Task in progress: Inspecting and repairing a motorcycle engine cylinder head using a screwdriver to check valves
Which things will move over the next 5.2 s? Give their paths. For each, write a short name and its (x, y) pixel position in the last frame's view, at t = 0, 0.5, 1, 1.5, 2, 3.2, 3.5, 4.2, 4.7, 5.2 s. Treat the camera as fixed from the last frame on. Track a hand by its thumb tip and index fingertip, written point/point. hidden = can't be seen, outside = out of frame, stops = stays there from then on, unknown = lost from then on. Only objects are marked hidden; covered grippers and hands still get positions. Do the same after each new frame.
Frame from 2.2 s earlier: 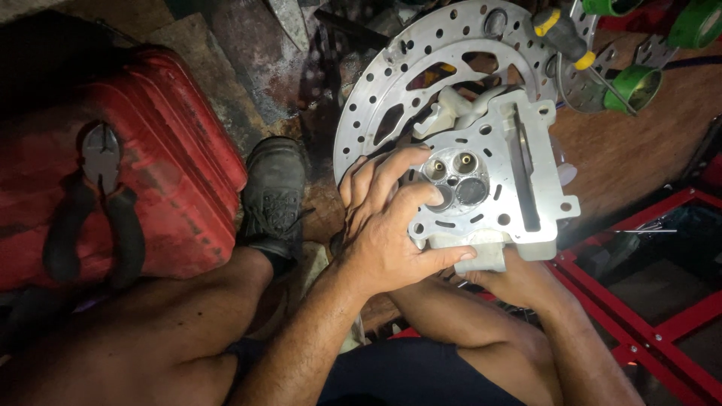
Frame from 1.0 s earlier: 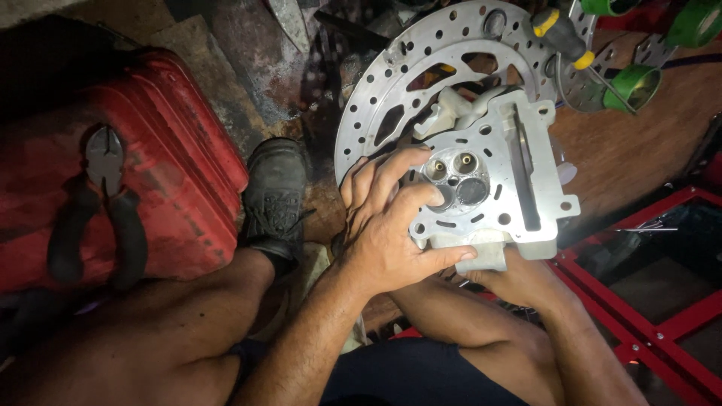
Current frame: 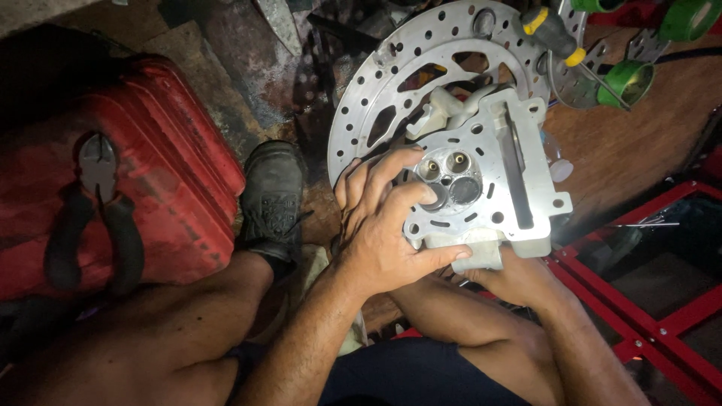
gray and yellow screwdriver: hidden hidden hidden hidden hidden hidden hidden hidden (484, 264) (469, 250)
left hand: (468, 254)/(430, 197) (467, 254)/(428, 192) (467, 253)/(422, 184) (461, 258)/(424, 190) (462, 256)/(433, 198) (466, 252)/(431, 196) (468, 253)/(431, 196) (466, 250)/(431, 199) (469, 252)/(435, 202) (460, 242)/(430, 197)
right hand: (464, 268)/(460, 236) (460, 269)/(459, 233) (462, 273)/(459, 246) (453, 266)/(453, 225) (452, 263)/(447, 224) (461, 271)/(461, 235) (461, 271)/(460, 238) (461, 274)/(461, 235) (465, 276)/(466, 254) (461, 270)/(462, 246)

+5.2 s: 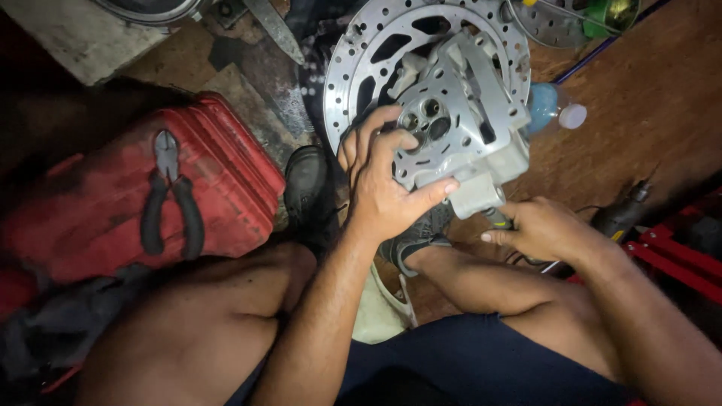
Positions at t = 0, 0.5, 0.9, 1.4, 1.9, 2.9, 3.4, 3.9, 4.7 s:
silver engine cylinder head: (459, 126) (467, 132) (476, 139) stops
right hand: (488, 237)/(489, 216) (490, 239)/(496, 225) (493, 246)/(496, 234) (495, 248)/(501, 227) (497, 239)/(495, 218) (498, 237)/(497, 216) stops

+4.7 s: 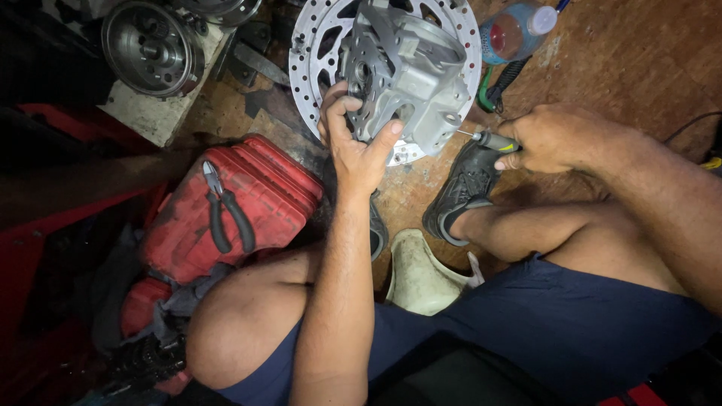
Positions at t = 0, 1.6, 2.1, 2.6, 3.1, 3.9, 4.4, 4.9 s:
silver engine cylinder head: (407, 77) (391, 90) (395, 85) (394, 77) (360, 45) (377, 55) stops
gray and yellow screwdriver: (495, 141) hidden hidden hidden (502, 102) hidden hidden hidden
left hand: (398, 127)/(359, 108) (392, 127)/(354, 105) (388, 124)/(349, 99) (373, 127)/(348, 87) (365, 124)/(325, 82) (379, 136)/(359, 94) stops
right hand: (500, 168)/(506, 149) (507, 146)/(488, 124) (549, 27)/outside (495, 22)/outside (502, 130)/(517, 104) (532, 167)/(539, 137) (532, 170)/(538, 147) (531, 170)/(543, 148)

